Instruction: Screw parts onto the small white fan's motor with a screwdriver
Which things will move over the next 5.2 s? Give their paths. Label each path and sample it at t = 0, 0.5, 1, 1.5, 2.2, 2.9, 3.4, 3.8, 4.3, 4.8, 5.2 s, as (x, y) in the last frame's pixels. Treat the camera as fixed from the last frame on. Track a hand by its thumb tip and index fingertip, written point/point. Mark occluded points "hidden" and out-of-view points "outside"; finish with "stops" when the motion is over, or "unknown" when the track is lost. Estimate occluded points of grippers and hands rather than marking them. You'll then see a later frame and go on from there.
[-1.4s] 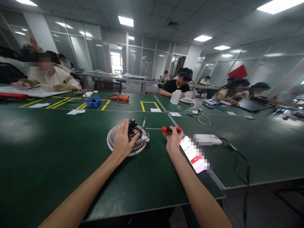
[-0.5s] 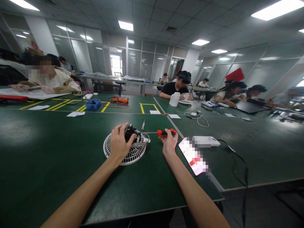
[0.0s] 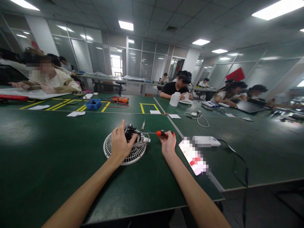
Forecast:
right hand: (165, 130)/(170, 132) (163, 129)/(167, 131) (164, 129)/(168, 129) (164, 129)/(167, 128) (160, 127)/(165, 132) (164, 130)/(165, 133) (164, 131)/(165, 133) (161, 127)/(165, 134) (161, 127)/(164, 135) (160, 125)/(162, 134) (159, 128)/(165, 131)

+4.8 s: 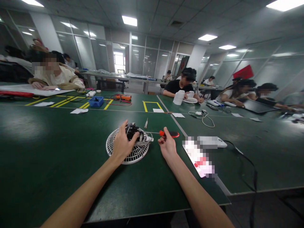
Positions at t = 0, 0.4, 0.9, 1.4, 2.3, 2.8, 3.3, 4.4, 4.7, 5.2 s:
right hand: (163, 125)/(166, 133) (163, 127)/(168, 130) (162, 128)/(167, 130) (160, 128)/(166, 129) (159, 128)/(162, 130) (161, 127)/(163, 130) (162, 129)/(165, 126) (162, 128)/(165, 128) stops

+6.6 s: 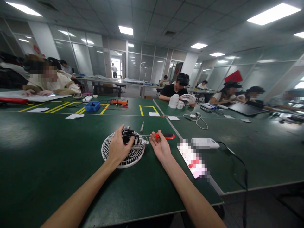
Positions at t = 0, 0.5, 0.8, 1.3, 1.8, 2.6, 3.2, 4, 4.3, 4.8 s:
left hand: (132, 136)/(124, 125) (133, 136)/(123, 125) (132, 136)/(123, 125) (132, 136)/(124, 125) (132, 136)/(123, 125) (133, 135)/(123, 125) (134, 136)/(121, 124) (134, 136)/(121, 124) (134, 136)/(119, 123) (133, 135)/(118, 122)

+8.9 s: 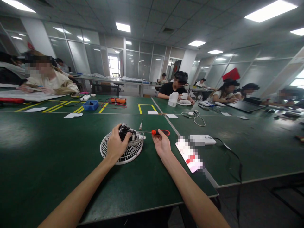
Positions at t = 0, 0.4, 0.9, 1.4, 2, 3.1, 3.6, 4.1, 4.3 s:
right hand: (157, 129)/(160, 131) (159, 130)/(160, 132) (156, 127)/(157, 130) (156, 129)/(157, 130) (156, 131)/(159, 129) (155, 128)/(158, 131) (160, 127)/(161, 131) (150, 133)/(152, 129) (150, 136)/(154, 128)

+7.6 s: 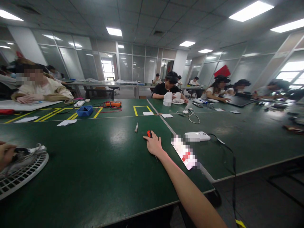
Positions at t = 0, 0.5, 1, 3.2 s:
right hand: (147, 142)/(143, 138) (148, 142)/(143, 137) (148, 142)/(143, 138) (128, 152)/(129, 142)

